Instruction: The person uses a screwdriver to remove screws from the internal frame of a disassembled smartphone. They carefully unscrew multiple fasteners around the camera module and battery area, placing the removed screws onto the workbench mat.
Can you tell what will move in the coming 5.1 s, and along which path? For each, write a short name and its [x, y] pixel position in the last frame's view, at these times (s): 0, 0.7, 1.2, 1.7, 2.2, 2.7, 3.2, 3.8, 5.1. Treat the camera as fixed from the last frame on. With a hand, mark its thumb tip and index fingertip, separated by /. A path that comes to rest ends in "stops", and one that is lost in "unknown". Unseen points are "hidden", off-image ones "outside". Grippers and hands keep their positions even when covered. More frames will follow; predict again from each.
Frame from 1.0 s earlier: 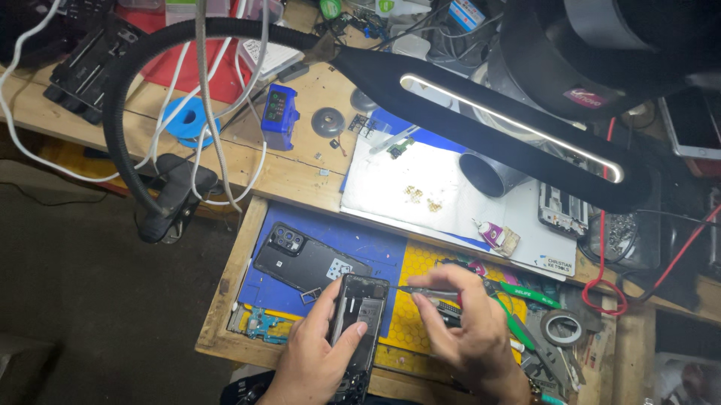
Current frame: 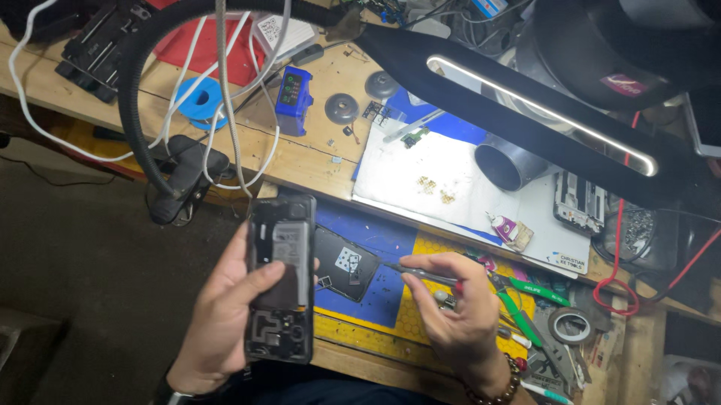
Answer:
opened black smartphone with exposed battery: [281, 278] [256, 271] [284, 276] [338, 310] [342, 311] [354, 316] [366, 320] [365, 320] [378, 339]
silver precision screwdriver with red cap: [426, 275] [377, 295] [392, 296] [415, 311] [425, 310] [435, 306] [441, 305] [431, 304] [442, 306]
left hand: [279, 265]/[286, 216] [251, 264]/[256, 203] [287, 268]/[263, 206] [349, 307]/[356, 290] [354, 307]/[359, 307] [355, 305]/[340, 248] [360, 313]/[355, 269] [362, 317]/[355, 269] [380, 335]/[379, 282]
right hand: [409, 276]/[436, 255] [360, 302]/[371, 277] [373, 298]/[388, 277] [405, 320]/[437, 294] [414, 318]/[439, 297] [417, 310]/[451, 293] [412, 300]/[445, 286] [401, 299]/[426, 287] [421, 307]/[449, 288]

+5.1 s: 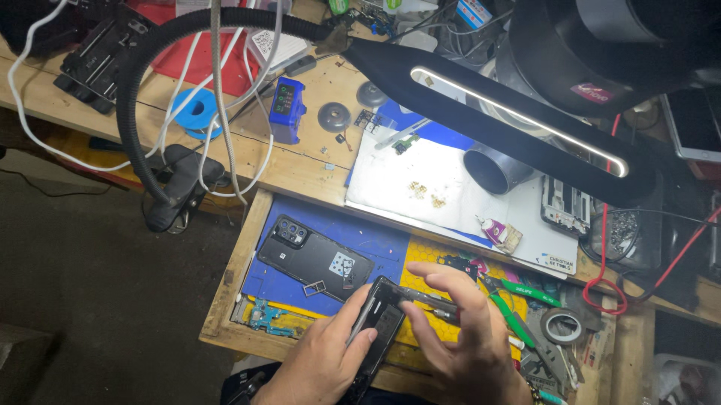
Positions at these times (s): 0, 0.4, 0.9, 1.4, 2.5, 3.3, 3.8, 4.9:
opened black smartphone with exposed battery: [371, 336] [368, 334] [355, 325] [276, 280] [251, 265] [256, 266] [335, 292] [349, 302]
silver precision screwdriver with red cap: [430, 301] [428, 303] [455, 276] [416, 284] [349, 290] [375, 284] [413, 291] [419, 282]
left hand: [372, 333]/[371, 281] [369, 329]/[368, 279] [359, 329]/[349, 268] [279, 271]/[278, 222] [248, 257]/[253, 212] [262, 267]/[253, 224] [347, 300]/[349, 290] [351, 300]/[335, 236]
right hand: [411, 303]/[436, 284] [404, 298]/[427, 281] [441, 279]/[470, 259] [400, 285]/[421, 266] [332, 290]/[341, 275] [364, 289]/[384, 267] [407, 298]/[430, 272] [403, 291]/[434, 267]

